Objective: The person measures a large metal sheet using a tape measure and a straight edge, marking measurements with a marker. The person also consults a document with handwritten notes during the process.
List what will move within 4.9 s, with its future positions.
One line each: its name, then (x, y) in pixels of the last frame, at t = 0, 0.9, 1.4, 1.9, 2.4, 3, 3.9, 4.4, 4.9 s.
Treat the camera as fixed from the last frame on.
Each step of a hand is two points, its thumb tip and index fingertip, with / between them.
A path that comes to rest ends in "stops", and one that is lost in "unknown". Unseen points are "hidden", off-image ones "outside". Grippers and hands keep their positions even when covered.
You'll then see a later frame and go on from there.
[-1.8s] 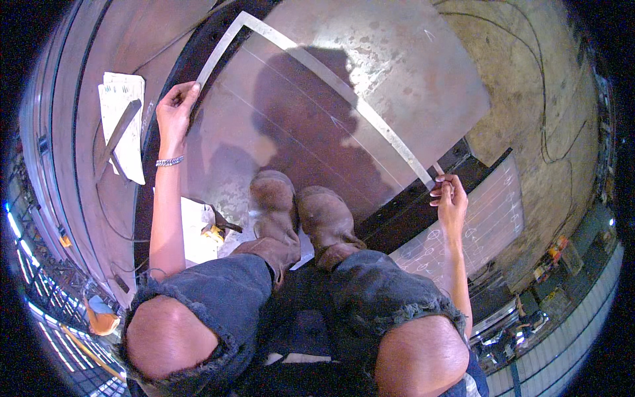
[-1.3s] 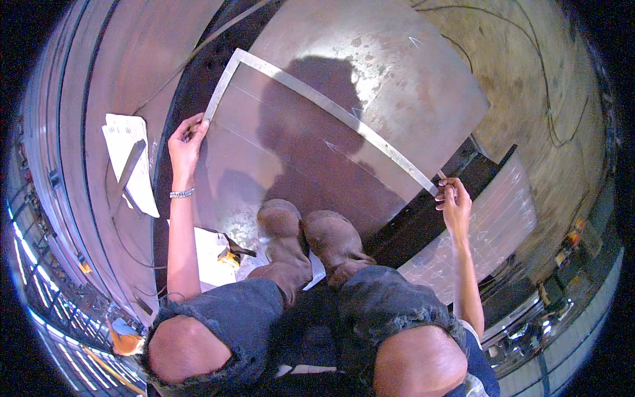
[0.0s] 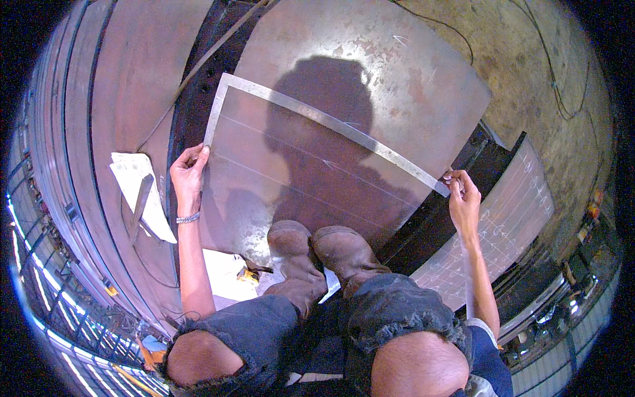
silver L-shaped metal square: (325, 120) (326, 118) (303, 101) (326, 116) (324, 116) (269, 84) (281, 88) (333, 115) (326, 112)
white chalk marker stick: (449, 173) (456, 159) (318, 69) (335, 37) (327, 44) (252, 74) (277, 88) (470, 192) (453, 174)
right hand: (455, 179)/(450, 178) (464, 164)/(467, 158) (344, 85)/(339, 69) (351, 54)/(349, 42) (345, 56)/(341, 42) (267, 82)/(261, 70) (301, 105)/(299, 98) (478, 203)/(475, 189) (459, 184)/(454, 183)

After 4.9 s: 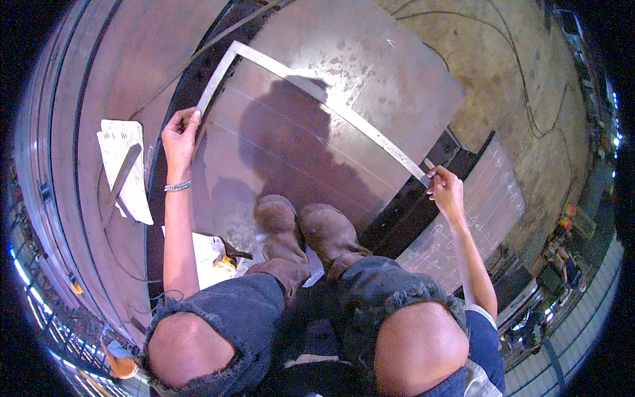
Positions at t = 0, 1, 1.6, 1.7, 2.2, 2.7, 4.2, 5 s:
silver L-shaped metal square: (323, 97) (369, 2) (336, 50) (332, 54) (329, 66) (342, 61) (365, 46) (359, 38)
white chalk marker stick: (431, 166) (516, 126) (454, 137) (466, 109) outside hidden (462, 124) (463, 123)
long gray cable: (193, 57) (193, 57) (193, 57) (193, 57) (228, 46) (152, 30) outside outside
left hand: (198, 112)/(197, 110) (169, 53)/(167, 45) (202, 72)/(198, 73) (202, 84)/(200, 88) (208, 102)/(206, 106) (213, 90)/(213, 97) (246, 50)/(239, 50) (250, 43)/(242, 44)
right hand: (436, 174)/(431, 175) (526, 140)/(516, 142) (462, 143)/(459, 144) (469, 120)/(468, 112) outside outside (450, 118)/(454, 126) (450, 114)/(455, 125)

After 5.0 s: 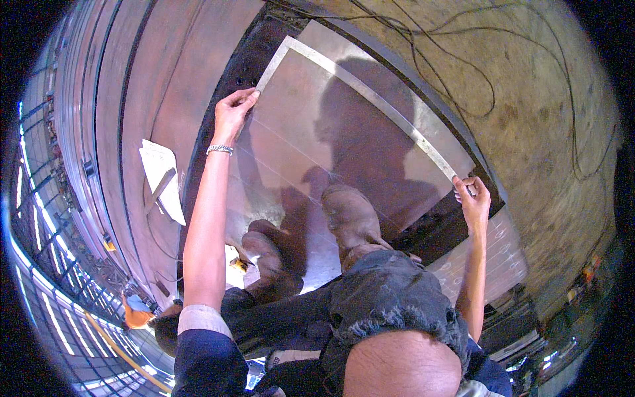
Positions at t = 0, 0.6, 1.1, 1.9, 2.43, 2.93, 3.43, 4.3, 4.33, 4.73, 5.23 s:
silver L-shaped metal square: (365, 91) (368, 99) (369, 101) (368, 103) (368, 102) (368, 102) (368, 103) (359, 91) (357, 89) (307, 54) (306, 52)
white chalk marker stick: (469, 189) (467, 189) (468, 191) (469, 190) (469, 190) (469, 189) (476, 185) (363, 64) (354, 59) (302, 42) (303, 46)
right hand: (457, 178)/(462, 188) (454, 178)/(461, 187) (453, 179)/(461, 189) (453, 180)/(461, 191) (453, 180)/(461, 190) (453, 179)/(460, 190) (472, 175)/(471, 182) (382, 79)/(375, 64) (373, 74)/(365, 59) (316, 54)/(309, 43) (322, 62)/(317, 50)

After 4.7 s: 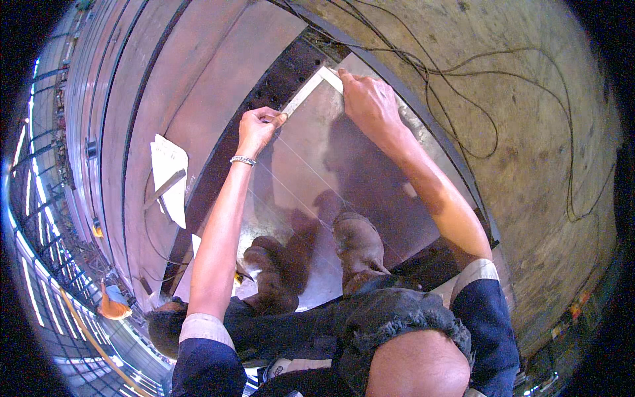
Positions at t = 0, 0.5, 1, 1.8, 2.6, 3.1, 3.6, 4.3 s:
silver L-shaped metal square: (335, 82) (334, 80) (389, 134) (368, 148) (287, 176) (264, 169) (249, 185) (243, 140)
white chalk marker stick: (337, 72) (338, 76) (470, 233) (443, 247) (427, 228) (354, 147) (330, 301) (276, 290)
left hand: (282, 117)/(277, 117) (284, 117)/(279, 116) (281, 116)/(276, 114) (259, 109)/(258, 113) (164, 198)/(170, 206) (207, 238)/(211, 237) (191, 209)/(203, 209) (167, 110)/(165, 103)
right hand: (349, 86)/(343, 74) (353, 95)/(350, 82) (472, 241)/(474, 240) (447, 252)/(444, 255) (442, 243)/(436, 238) (401, 190)/(392, 181) (350, 357)/(347, 336) (287, 311)/(288, 312)

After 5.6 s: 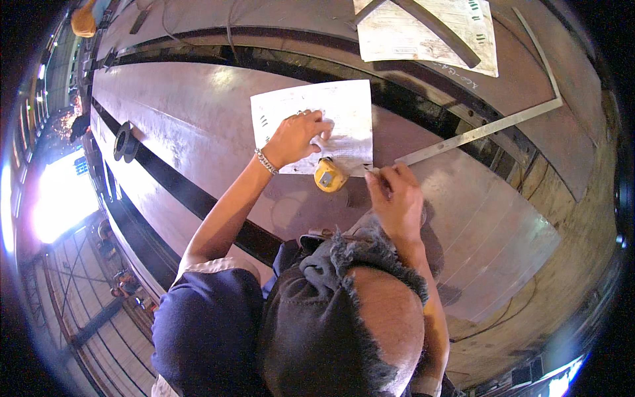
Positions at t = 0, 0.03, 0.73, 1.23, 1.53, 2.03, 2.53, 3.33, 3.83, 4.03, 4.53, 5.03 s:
white chalk marker stick: (371, 170) (372, 171) hidden hidden hidden hidden hidden hidden (465, 292) (460, 288) (443, 292) (386, 278)
printed paper sheet with green marks: (316, 124) (316, 124) (316, 124) (325, 129) (452, 135) (539, 233) (522, 247) (490, 247) (485, 249) (480, 245) (482, 242) (471, 222)
yellow tape measure: (330, 176) (330, 176) (328, 175) (352, 173) (486, 232) (498, 316) (447, 357) (431, 296) (431, 296) (431, 296) (431, 296) (393, 303)
left hand: (322, 149)/(324, 134) (321, 149)/(323, 135) (398, 40)/(389, 21) (318, 83)/(316, 74) (418, 55)/(418, 42) (544, 172)/(543, 165) (546, 189)/(545, 180) (527, 186)/(526, 180) (512, 198)/(511, 191) (508, 197)/(509, 189) (508, 198)/(510, 190) (499, 174)/(502, 166)
right hand: (375, 177)/(383, 177) (370, 175)/(379, 175) (328, 195)/(338, 165) (349, 192)/(359, 165) (472, 246)/(486, 219) (472, 320)/(482, 317) (423, 351)/(430, 353) (397, 274)/(399, 274) (470, 283)/(460, 280) (464, 278)/(454, 279) (443, 283)/(437, 283) (366, 285)/(385, 275)

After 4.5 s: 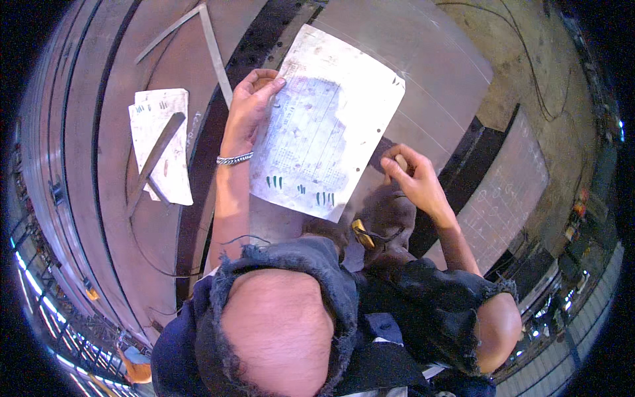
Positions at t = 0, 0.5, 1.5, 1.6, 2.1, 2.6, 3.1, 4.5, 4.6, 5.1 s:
white chalk marker stick: (401, 162) (379, 215) (380, 215) (380, 215) (436, 161) hidden hidden (429, 167) (455, 168) hidden
printed paper sheet with green marks: (323, 121) (310, 126) (238, 104) stops
yellow tape measure: (362, 234) (375, 235) (378, 225) (378, 224) (410, 177) (390, 186) (397, 173) (391, 189) (382, 187) (285, 98)
left hand: (282, 82)/(278, 75) (266, 89)/(260, 85) (194, 102)/(177, 101) (196, 100)/(177, 99) (272, 89)/(266, 84) (395, 148)/(402, 157) (401, 162)/(398, 180) (395, 205)/(395, 168) (395, 207)/(386, 166) (280, 117)/(286, 98)
right hand: (383, 164)/(387, 167) (370, 245)/(381, 212) (373, 233)/(381, 215) (375, 230)/(382, 215) (422, 170)/(420, 161) (408, 190)/(408, 170) (410, 182)/(408, 163) (418, 179)/(426, 181) (444, 178)/(450, 180) (460, 204)/(458, 207)

